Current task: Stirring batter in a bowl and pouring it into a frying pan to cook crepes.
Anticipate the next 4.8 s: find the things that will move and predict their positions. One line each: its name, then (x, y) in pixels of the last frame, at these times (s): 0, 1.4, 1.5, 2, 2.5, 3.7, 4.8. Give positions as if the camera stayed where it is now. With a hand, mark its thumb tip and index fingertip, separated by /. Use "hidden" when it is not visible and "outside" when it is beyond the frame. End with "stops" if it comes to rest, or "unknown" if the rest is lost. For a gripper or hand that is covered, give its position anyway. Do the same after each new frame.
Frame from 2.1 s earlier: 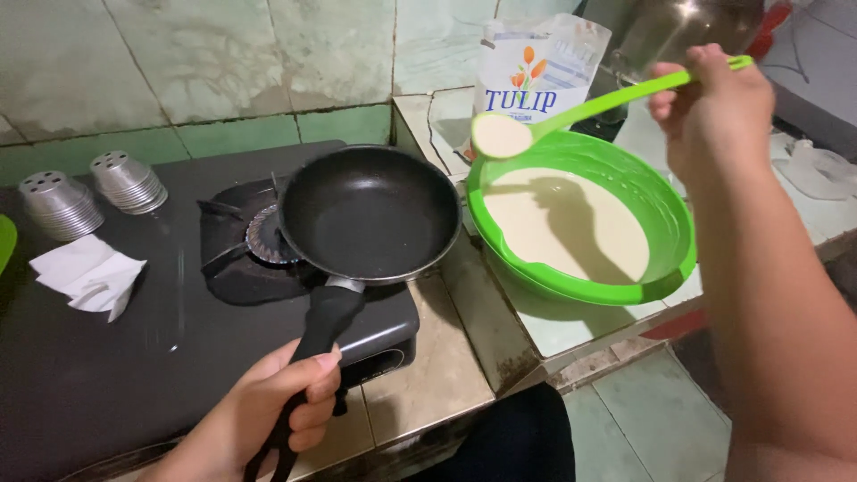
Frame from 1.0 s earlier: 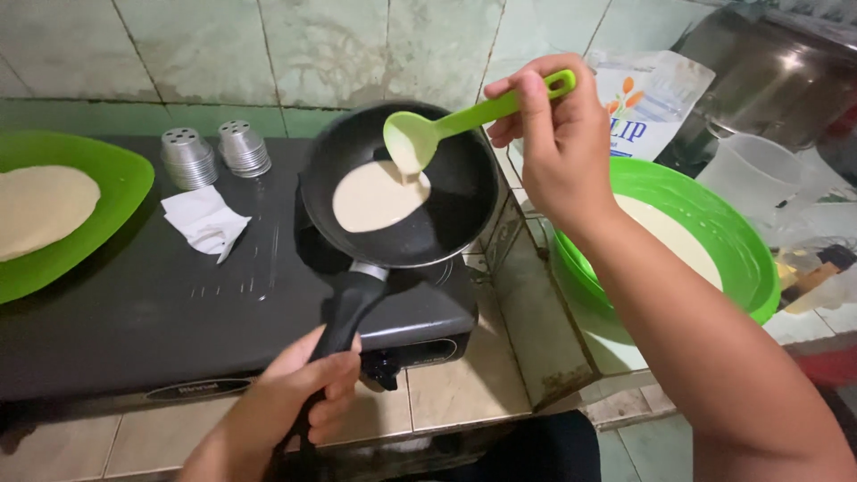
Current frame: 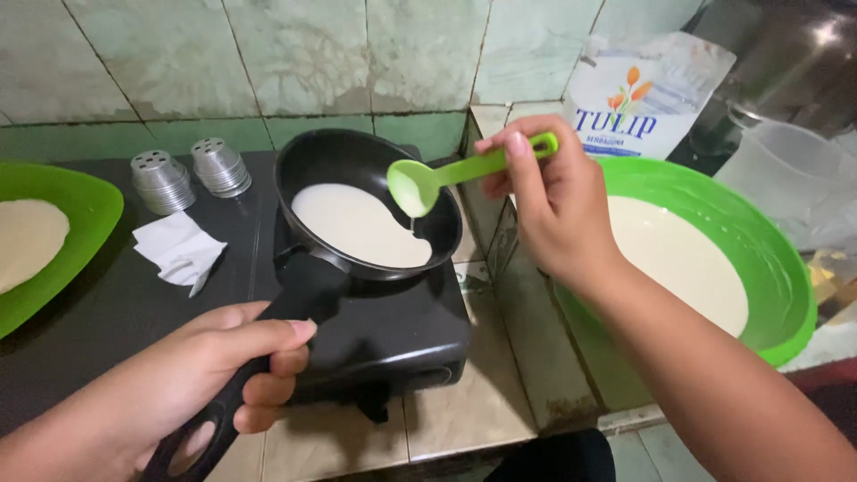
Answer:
black frying pan: (368, 210) (354, 201) (355, 201) (360, 177) (363, 174) (370, 172) (320, 88)
green plastic ladle: (455, 173) (372, 128) (370, 130) (359, 88) (394, 71) (407, 106) (378, 17)
left hand: (302, 328)/(280, 355) (381, 327)/(377, 363) (384, 330)/(378, 370) (374, 341)/(383, 350) (351, 340)/(347, 357) (354, 342)/(369, 331) (356, 340)/(355, 331)
right hand: (514, 140)/(504, 140) (407, 134)/(394, 122) (401, 129)/(390, 122) (430, 56)/(418, 74) (490, 33)/(474, 45) (455, 96)/(447, 106) outside

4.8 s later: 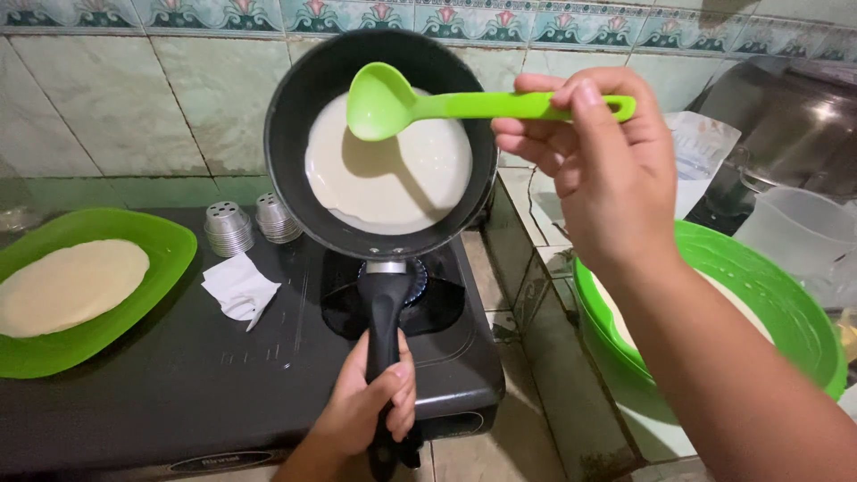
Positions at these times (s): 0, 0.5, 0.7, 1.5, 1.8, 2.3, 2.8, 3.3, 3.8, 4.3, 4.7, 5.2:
black frying pan: (383, 150) (395, 149) (399, 158) (406, 250) (395, 255) stops
green plastic ladle: (455, 106) (502, 116) (512, 133) (551, 201) (694, 253) (724, 322) (701, 328) (686, 331) (635, 316) (621, 336) stops
green square plastic plate: (78, 288) (78, 288) (78, 288) (78, 288) (78, 288) (78, 288) (78, 288) (78, 288) (78, 288) (78, 288) (78, 288) (67, 331)
round cooked crepe: (72, 285) (72, 285) (72, 285) (72, 285) (72, 285) (72, 285) (72, 285) (72, 285) (72, 285) (72, 285) (72, 285) (71, 321)
left hand: (405, 365)/(404, 358) (383, 364)/(380, 349) (376, 366)/(371, 352) (367, 361)/(357, 376) (369, 359)/(364, 370) (377, 362)/(371, 371) (390, 367)/(394, 365) (300, 373)/(328, 365) (238, 399)/(270, 380) (156, 404)/(165, 384) (20, 364)/outside (14, 425)/outside
right hand: (593, 87)/(569, 96) (651, 105)/(629, 113) (649, 120)/(628, 131) (701, 198)/(684, 208) outside/(843, 271) outside/(830, 342) (768, 357)/(759, 358) (698, 382)/(704, 363) (590, 358)/(618, 337) (601, 440)/(607, 409) outside outside/(152, 473)

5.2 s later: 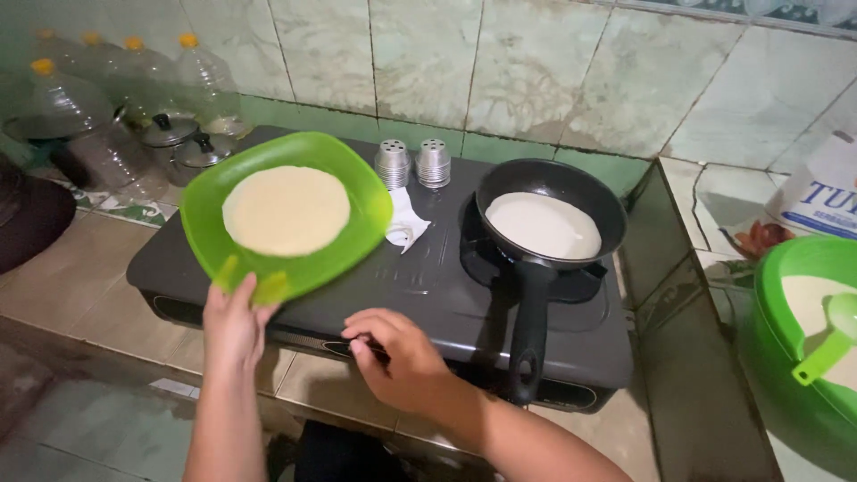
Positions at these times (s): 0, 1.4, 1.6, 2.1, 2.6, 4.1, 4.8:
green square plastic plate: (285, 217) (354, 312) (354, 308) (366, 302) (366, 302) (347, 298) (352, 297)
round cooked crepe: (287, 210) (350, 303) (351, 300) (365, 296) (365, 296) (346, 296) (350, 294)
left hand: (248, 276)/(238, 257) (279, 363)/(257, 357) (289, 361)/(265, 350) (311, 382)/(283, 366) (283, 342)/(285, 327) (291, 363)/(275, 345) (316, 352)/(318, 330)
right hand: (353, 348)/(349, 338) (402, 291)/(406, 273) (403, 309)/(407, 293) (373, 360)/(369, 333) (386, 360)/(396, 331) (392, 304)/(386, 290) (369, 342)/(372, 340)

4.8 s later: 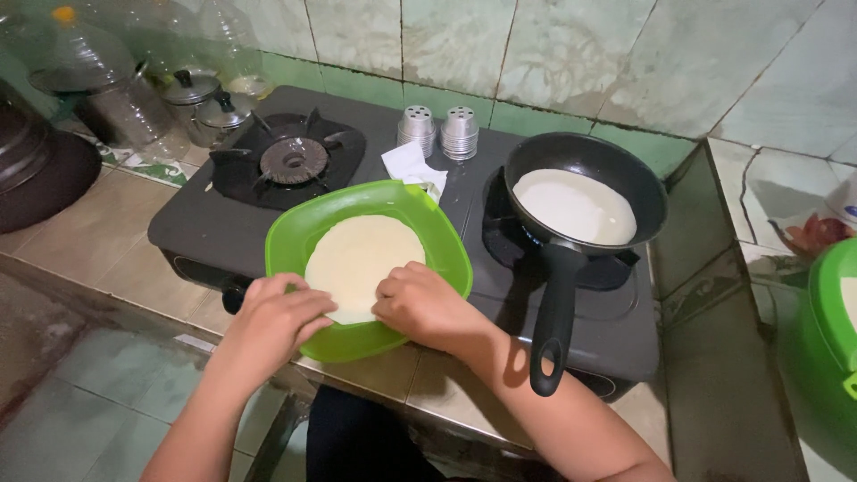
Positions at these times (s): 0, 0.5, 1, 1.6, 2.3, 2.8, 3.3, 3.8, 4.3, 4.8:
round cooked crepe: (364, 268) (365, 268) (367, 265) (368, 260) (363, 247) (352, 174) (346, 200) (357, 256) (363, 269) (359, 269)
left hand: (327, 326)/(330, 304) (334, 331)/(346, 319) (336, 312)/(346, 300) (333, 304)/(331, 287) (324, 248)/(327, 243) (325, 139)/(322, 135) (319, 184)/(315, 179) (321, 279)/(323, 270) (318, 300)/(316, 279) (324, 235)/(325, 217)
right hand: (382, 319)/(386, 318) (381, 322)/(390, 321) (369, 333)/(368, 310) (369, 296)/(372, 288) (379, 253)/(382, 251) (378, 150)/(384, 146) (378, 183)/(383, 176) (381, 273)/(384, 264) (432, 276)/(420, 266) (411, 248)/(411, 239)

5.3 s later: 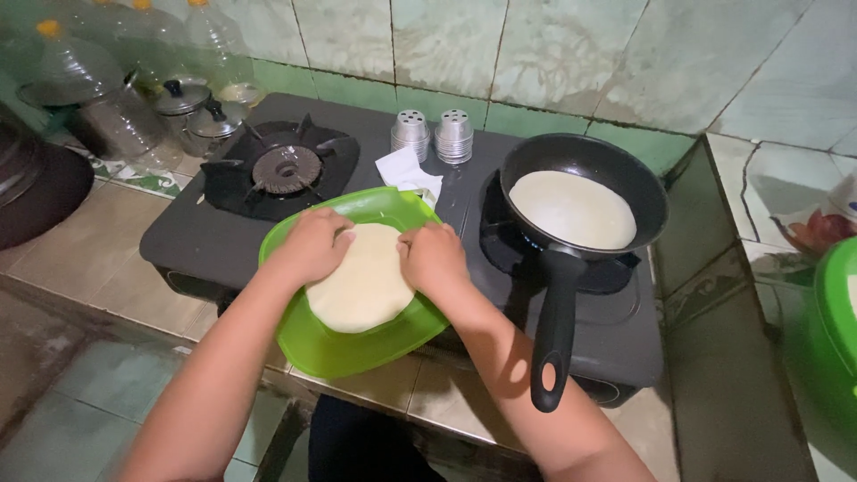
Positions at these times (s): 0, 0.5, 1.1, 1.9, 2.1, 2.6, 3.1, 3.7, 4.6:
left hand: (350, 235)/(350, 228) (324, 257)/(321, 241) (331, 347)/(336, 333) (373, 336)/(375, 318) (367, 333)/(365, 315) (364, 331)/(368, 313) (365, 332)/(369, 315) (386, 323)/(386, 317) (382, 321)/(379, 309)
right hand: (401, 245)/(402, 242) (411, 260)/(412, 253) (371, 334)/(372, 333) (399, 325)/(396, 318) (398, 322)/(397, 315) (411, 314)/(400, 309) (407, 308)/(405, 303) (409, 316)/(402, 305) (398, 307)/(398, 301)

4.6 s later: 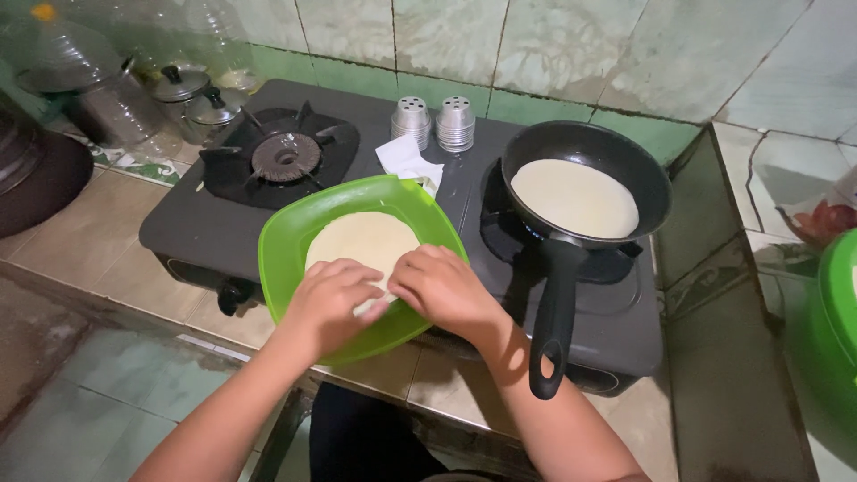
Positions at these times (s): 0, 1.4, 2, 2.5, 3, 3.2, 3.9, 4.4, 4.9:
round cooked crepe: (362, 252) (355, 272) (359, 264) (357, 263) (328, 256) (307, 256) (344, 254) (312, 251) (336, 256)
left hand: (382, 309)/(378, 297) (374, 232)/(394, 227) (389, 231)/(390, 218) (373, 214)/(372, 212) (307, 210)/(310, 207) (280, 210)/(283, 205) (344, 199)/(347, 198) (296, 202)/(302, 200) (330, 202)/(334, 199)
right hand: (397, 295)/(397, 289) (385, 256)/(402, 229) (391, 252)/(404, 246) (399, 251)/(405, 242) (358, 250)/(360, 240) (338, 254)/(337, 241) (379, 237)/(382, 232) (347, 253)/(346, 240) (366, 247)/(365, 238)

